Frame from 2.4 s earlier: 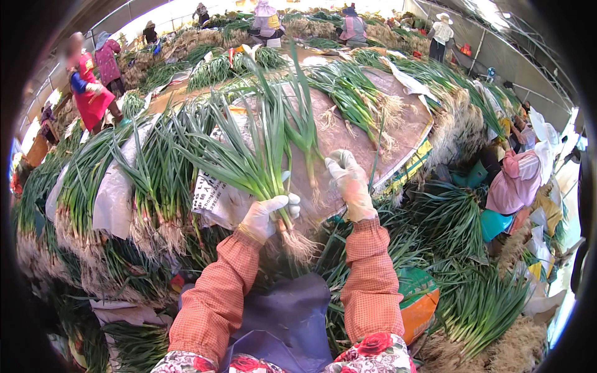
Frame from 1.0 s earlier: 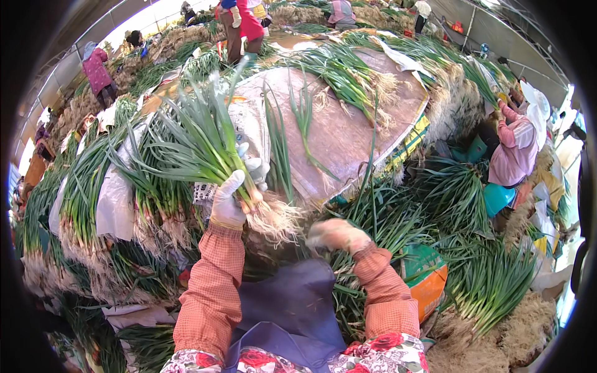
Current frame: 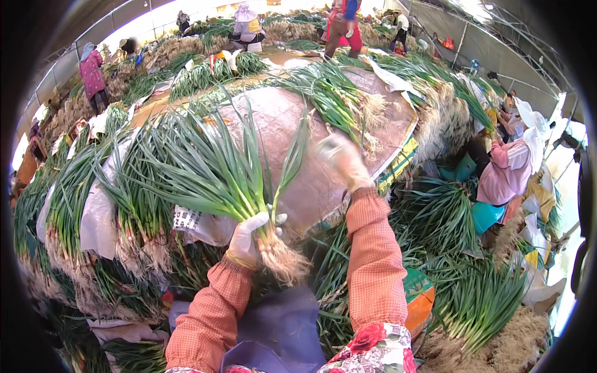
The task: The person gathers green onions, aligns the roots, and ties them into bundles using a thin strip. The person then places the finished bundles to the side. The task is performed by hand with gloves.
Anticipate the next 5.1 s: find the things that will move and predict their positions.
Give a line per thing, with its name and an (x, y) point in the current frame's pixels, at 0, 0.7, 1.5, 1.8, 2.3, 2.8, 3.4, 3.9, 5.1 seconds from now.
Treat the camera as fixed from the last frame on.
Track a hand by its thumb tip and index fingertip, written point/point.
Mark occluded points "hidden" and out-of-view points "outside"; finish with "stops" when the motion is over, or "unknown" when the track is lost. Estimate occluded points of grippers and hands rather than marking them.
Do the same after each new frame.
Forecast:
bunch of green onions: (243, 194) (219, 189) (216, 194) (222, 187) (217, 191) (214, 203) (211, 211) (217, 206) (223, 198)
leafy green onion: hidden (314, 126) (277, 151) (251, 163) (257, 180) (255, 193) hidden hidden hidden
few green onions: hidden (313, 129) (313, 129) (313, 129) (313, 129) (313, 129) (313, 129) (313, 129) (264, 170)
left hand: (265, 216)/(272, 203) (241, 213)/(247, 204) (237, 213)/(249, 203) (247, 200)/(260, 194) (243, 202)/(256, 198) (231, 219)/(240, 216) (226, 229)/(244, 220) (233, 229)/(245, 220) (248, 229)/(254, 223)
right hand: (322, 155)/(324, 149) (308, 181)/(304, 175) (299, 180)/(292, 179) (283, 205)/(283, 191) (287, 218)/(281, 209) (281, 205)/(278, 204) (269, 230)/(269, 236) (275, 198)/(273, 199) (253, 207)/(260, 204)

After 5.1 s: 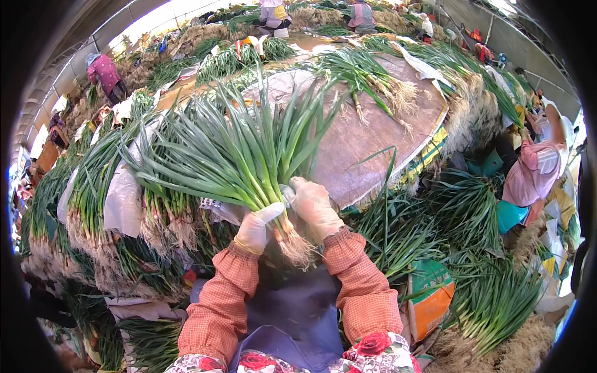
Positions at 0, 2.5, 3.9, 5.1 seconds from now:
bunch of green onions: (254, 177) (262, 194) (244, 185) (229, 158)
loose pile of green onions: (371, 76) (371, 76) (371, 76) (354, 72)
left hand: (277, 208)/(284, 203) (275, 221)/(286, 214) (261, 208)/(272, 181) (240, 172)/(249, 152)
right hand: (282, 187)/(290, 184) (314, 200)/(313, 206) (319, 249)/(319, 237) (326, 75)/(329, 77)

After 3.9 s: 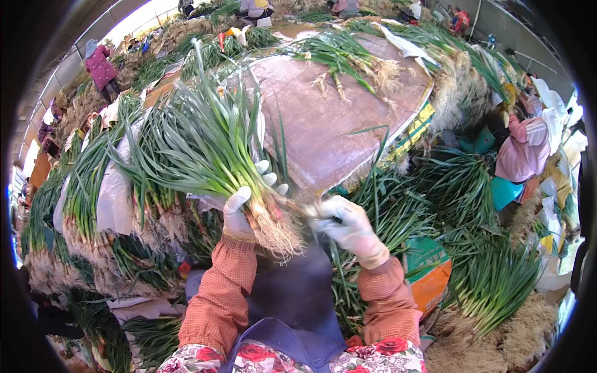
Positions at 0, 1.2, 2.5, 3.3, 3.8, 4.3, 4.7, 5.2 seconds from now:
bunch of green onions: (229, 168) (215, 144) (227, 135) (189, 150) (200, 160) (198, 175) (200, 177) (204, 156)
loose pile of green onions: (356, 58) (332, 50) (339, 59) (280, 68) (287, 85) stops
left hand: (247, 190)/(257, 163) (225, 157)/(235, 137) (223, 151)/(232, 135) (197, 164)/(218, 142) (216, 181)/(238, 167) (223, 196)/(244, 185) (223, 203)/(240, 184) (229, 181)/(251, 169)
right hand: (307, 228)/(305, 215) (310, 58)/(312, 59) (340, 83)/(331, 66) (290, 108)/(292, 103) (263, 182)/(262, 180) (248, 183)/(253, 179) (287, 160)/(293, 154) (267, 173)/(272, 167)

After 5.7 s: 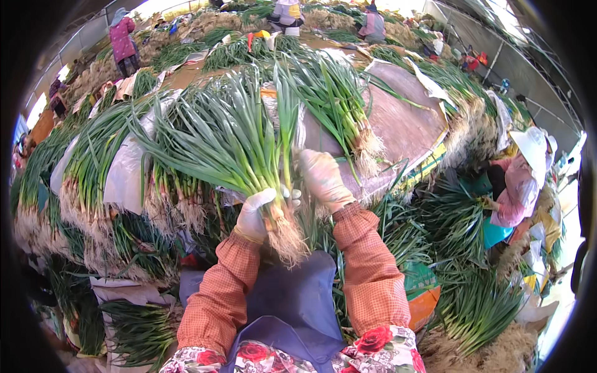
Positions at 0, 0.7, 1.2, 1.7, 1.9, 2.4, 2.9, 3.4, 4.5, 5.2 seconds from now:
bunch of green onions: (252, 166) (250, 175) (248, 177) (225, 145) (249, 158) (240, 165) (233, 176) (238, 179) (263, 174) (259, 178)
single green onion: hidden hidden hidden (339, 119) (312, 132) hidden hidden hidden hidden hidden
left hand: (270, 191)/(284, 186) (258, 200)/(288, 189) (257, 199)/(275, 178) (231, 174)/(259, 160) (257, 184)/(277, 167) (249, 192)/(273, 176) (236, 207)/(268, 198) (242, 205)/(265, 188) (276, 198)/(297, 187) (262, 201)/(287, 187)
right hand: (303, 167)/(301, 165) (330, 199)/(325, 200) (346, 249)/(338, 234) (350, 148)/(355, 145) (319, 179)/(318, 178) (277, 170)/(274, 169) (279, 137)/(280, 131) (352, 199)/(347, 191) (314, 183)/(314, 174) (349, 173)/(349, 169)

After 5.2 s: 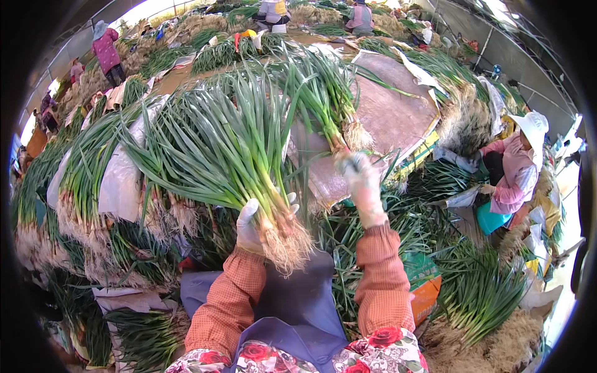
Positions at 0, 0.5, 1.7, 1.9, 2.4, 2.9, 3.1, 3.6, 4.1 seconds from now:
bunch of green onions: (247, 177) (239, 173) (252, 182) (258, 183) (258, 188) (257, 189) (257, 186) (256, 183) (259, 189)
left hand: (251, 199)/(276, 184) (240, 195)/(269, 176) (268, 208)/(288, 201) (271, 209)/(289, 203) (274, 215)/(289, 207) (268, 218)/(286, 207) (270, 211)/(288, 201) (254, 209)/(285, 197) (261, 211)/(284, 204)
right hand: (339, 166)/(339, 162) (327, 152)/(329, 146) (310, 186)/(309, 181) (302, 211)/(298, 205) (300, 165)/(297, 157) (330, 175)/(335, 173) (314, 212)/(313, 208) (307, 218)/(297, 212) (286, 196)/(293, 194)

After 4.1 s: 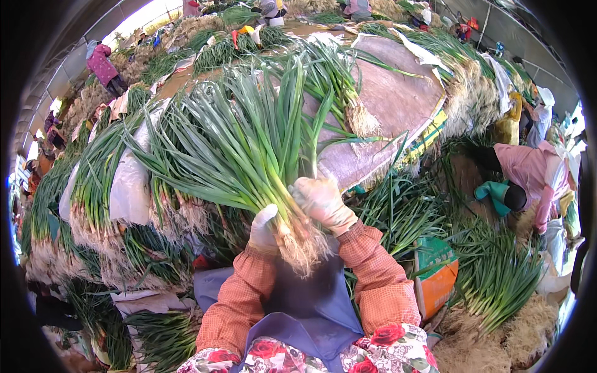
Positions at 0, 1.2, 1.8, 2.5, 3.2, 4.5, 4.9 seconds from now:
bunch of green onions: (266, 182) (240, 174) (245, 177) (244, 152) (243, 161) (249, 170) (252, 170)
green onion with pink base: (315, 135) (402, 149) (388, 218) (373, 229) hidden hidden hidden
leafy green onion: hidden hidden hidden hidden (322, 116) (303, 136) (306, 135)
left hand: (269, 204)/(292, 195) (230, 205)/(256, 179) (233, 206)/(262, 188) (241, 171)/(266, 149) (238, 182)/(266, 158) (248, 194)/(275, 174) (254, 192)/(281, 180)
right hand: (294, 186)/(301, 185) (391, 211)/(394, 205) (360, 226)/(359, 224) (349, 166)/(341, 160) (333, 163)/(342, 154) (298, 159)/(300, 152) (288, 165)/(290, 158)

